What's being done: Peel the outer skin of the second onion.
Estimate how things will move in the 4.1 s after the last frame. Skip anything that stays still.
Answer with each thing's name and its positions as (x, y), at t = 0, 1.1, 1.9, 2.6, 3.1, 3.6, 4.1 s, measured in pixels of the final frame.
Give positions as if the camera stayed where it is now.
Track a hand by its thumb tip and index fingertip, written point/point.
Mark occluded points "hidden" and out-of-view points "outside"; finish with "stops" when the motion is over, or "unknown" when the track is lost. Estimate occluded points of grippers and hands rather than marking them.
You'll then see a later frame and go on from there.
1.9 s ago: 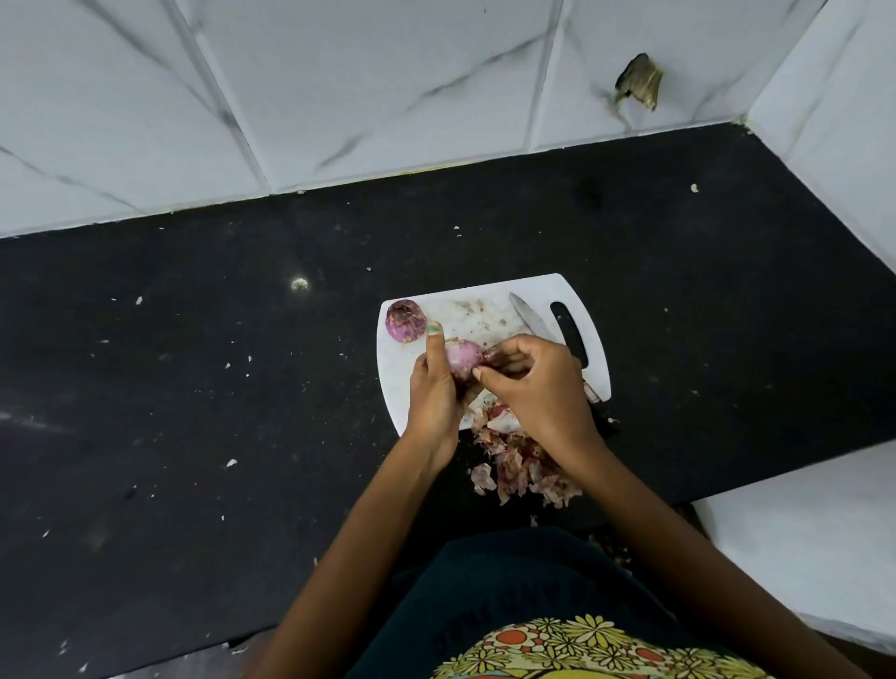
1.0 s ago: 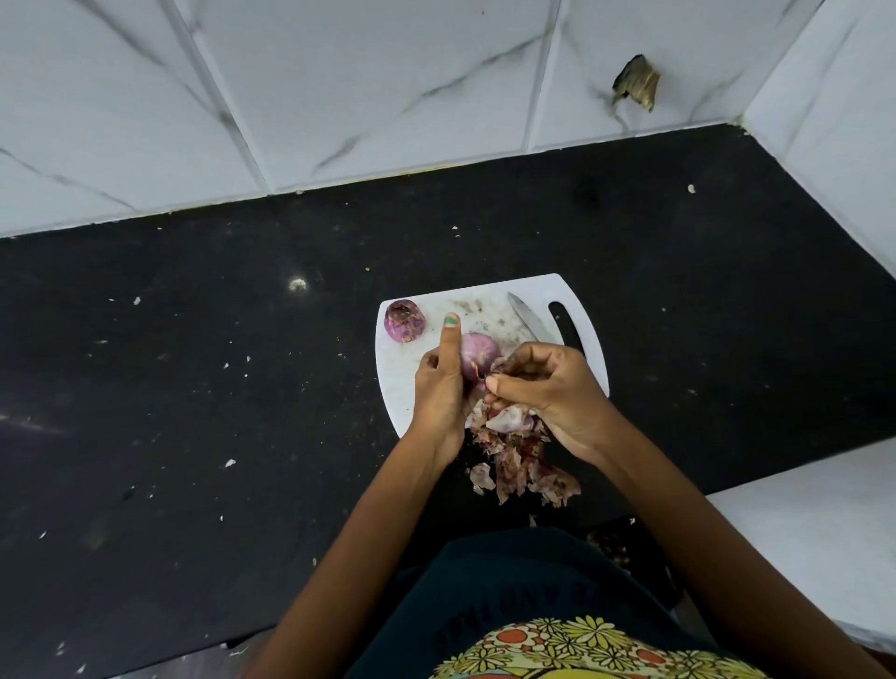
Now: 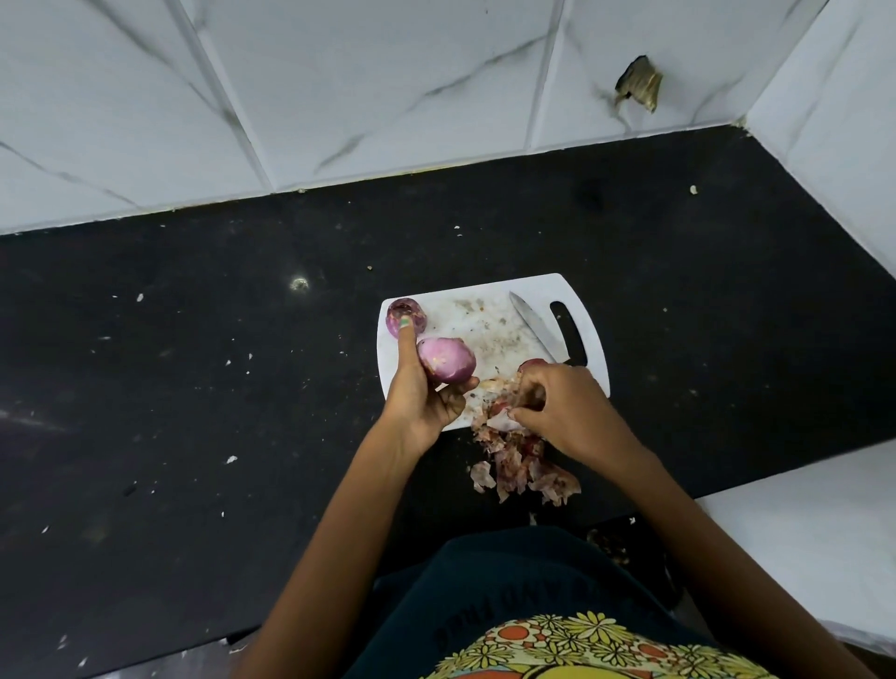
large peeled red onion: (447, 360) (468, 358) (500, 339) (507, 338) (509, 342) stops
left hand: (411, 319)/(460, 349) (459, 334)/(478, 357) (497, 347)/(483, 321) (495, 349)/(484, 309) (479, 336)/(486, 312) (451, 345)/(478, 349) (497, 345)/(497, 296)
right hand: (510, 406)/(513, 406) (512, 388)/(517, 395) (520, 343)/(519, 328) (529, 370)/(522, 319) (532, 377)/(524, 325) (546, 373)/(530, 313) (542, 373)/(525, 314)

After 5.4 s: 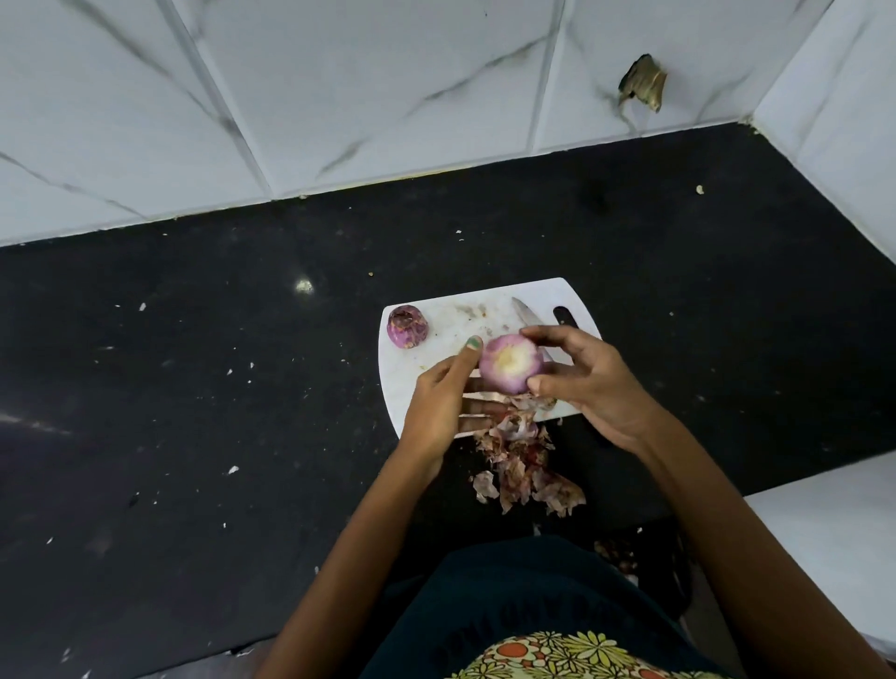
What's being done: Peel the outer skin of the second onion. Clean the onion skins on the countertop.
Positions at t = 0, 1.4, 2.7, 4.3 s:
large peeled red onion: (511, 363) (412, 379) stops
pile of onion skins: (522, 461) (522, 461) (517, 472) (526, 425)
left hand: (474, 342)/(497, 360) (412, 390)/(393, 355) (430, 393)/(389, 359) (526, 431)/(509, 390)
right hand: (524, 389)/(522, 335) (480, 330)/(470, 311) (496, 424)/(482, 402) (528, 432)/(543, 403)

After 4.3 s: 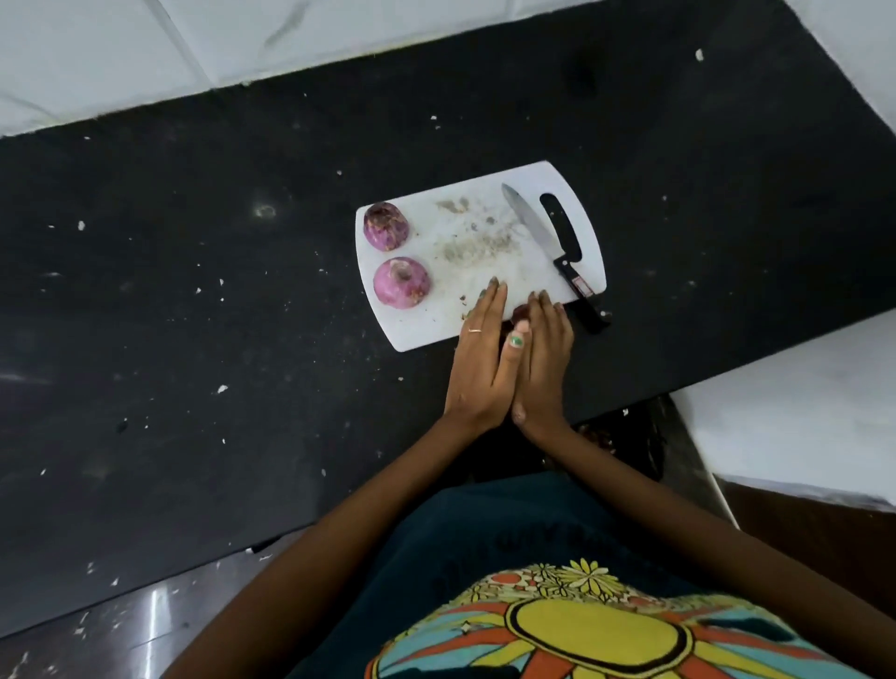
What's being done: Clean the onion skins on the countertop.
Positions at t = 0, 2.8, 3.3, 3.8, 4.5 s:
pile of onion skins: (519, 319) hidden (512, 405) stops
left hand: (522, 321)/(501, 286) (691, 450)/(684, 452) (772, 409)/(791, 391) (493, 373)/(484, 337) (471, 367)/(463, 329)

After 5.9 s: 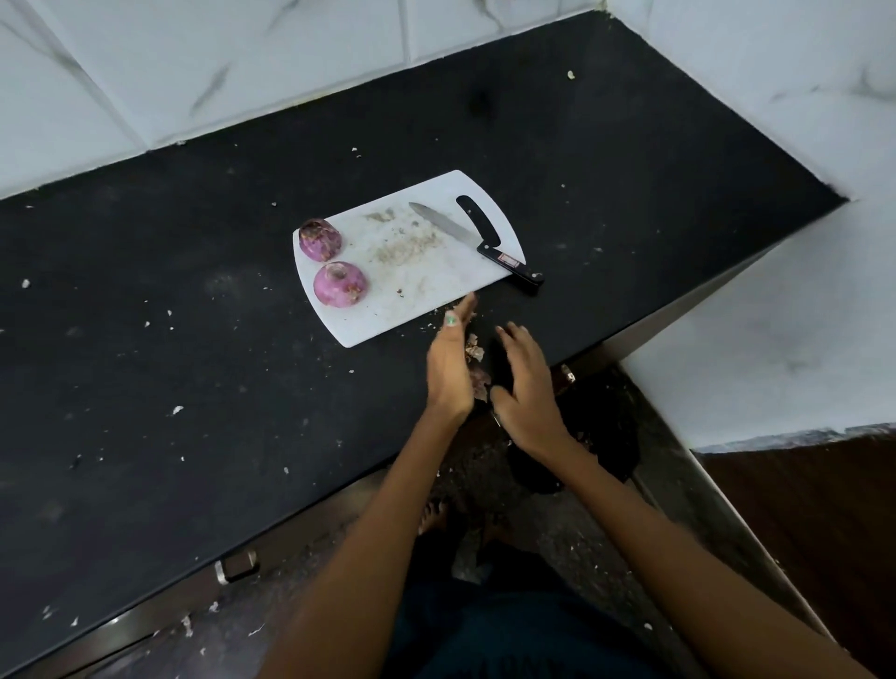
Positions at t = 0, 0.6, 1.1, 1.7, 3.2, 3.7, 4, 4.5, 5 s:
pile of onion skins: (477, 371) (439, 352) (488, 363) hidden hidden hidden hidden hidden (436, 348)
left hand: (443, 315)/(467, 300) (344, 316)/(406, 297) (357, 318)/(421, 304) (376, 322)/(439, 312) (401, 329)/(378, 344) (392, 325)/(372, 338) (411, 330)/(388, 343) (418, 334)/(401, 346) (427, 331)/(428, 325)
right hand: (492, 384)/(499, 329) (424, 353)/(439, 316) (491, 325)/(487, 302) (487, 413)/(479, 397) (428, 353)/(460, 303) (498, 340)/(495, 343) (484, 355)/(504, 318) (497, 418)/(486, 410) (480, 320)/(478, 311)

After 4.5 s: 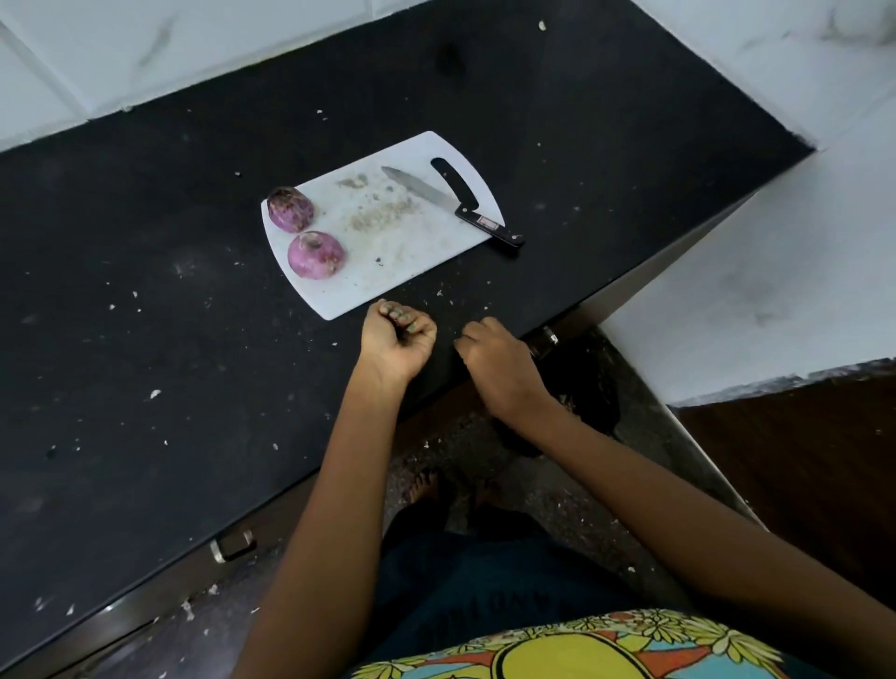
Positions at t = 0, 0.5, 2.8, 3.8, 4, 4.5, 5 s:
pile of onion skins: hidden (418, 318) (553, 402) (553, 402) (553, 402) hidden hidden
black-handled kitchen knife: (454, 207) (454, 207) (454, 207) (454, 207) (454, 207) (448, 214) (416, 221)
left hand: (400, 302)/(385, 313) (410, 298)/(410, 292) (673, 354)/(670, 358) (395, 249)/(389, 214) (393, 269)/(400, 233) (416, 258)/(409, 218) (422, 261)/(409, 246)
right hand: (484, 381)/(473, 373) (463, 283)/(460, 274) (687, 362)/(669, 360) (416, 207)/(394, 204) (443, 205)/(438, 183) (453, 199)/(447, 182) (414, 213)/(424, 210)

